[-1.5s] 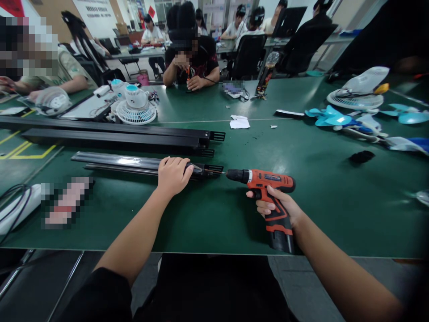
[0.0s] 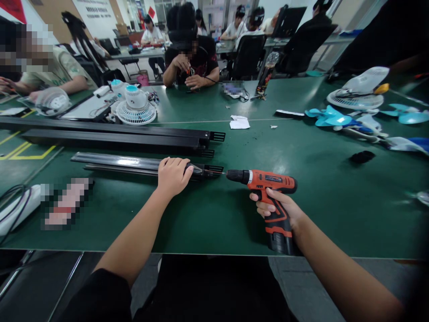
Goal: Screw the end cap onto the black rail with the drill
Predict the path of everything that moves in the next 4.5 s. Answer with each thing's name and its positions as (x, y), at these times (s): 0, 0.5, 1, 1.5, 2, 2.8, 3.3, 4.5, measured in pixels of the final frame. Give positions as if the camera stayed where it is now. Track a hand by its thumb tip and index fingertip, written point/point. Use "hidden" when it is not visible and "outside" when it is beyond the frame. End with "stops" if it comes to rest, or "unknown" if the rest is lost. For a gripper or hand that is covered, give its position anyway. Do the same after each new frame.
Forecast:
right hand: (264, 190)/(257, 194) (265, 189)/(256, 193) (271, 196)/(258, 192) (273, 191)/(258, 189) (269, 194)/(253, 193) (276, 186)/(258, 187) (267, 190)/(258, 196) (267, 192)/(254, 199)

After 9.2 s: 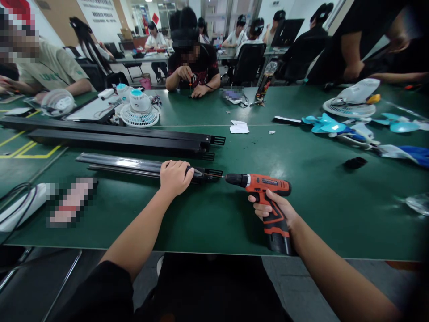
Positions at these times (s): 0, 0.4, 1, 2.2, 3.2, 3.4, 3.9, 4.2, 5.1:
left hand: (192, 168)/(190, 168) (191, 168)/(190, 168) (191, 167)/(190, 168) (190, 166)/(191, 169) (189, 165)/(190, 169) (190, 166)/(192, 168) (192, 167)/(192, 164) (192, 167)/(191, 157) (192, 169)/(189, 162)

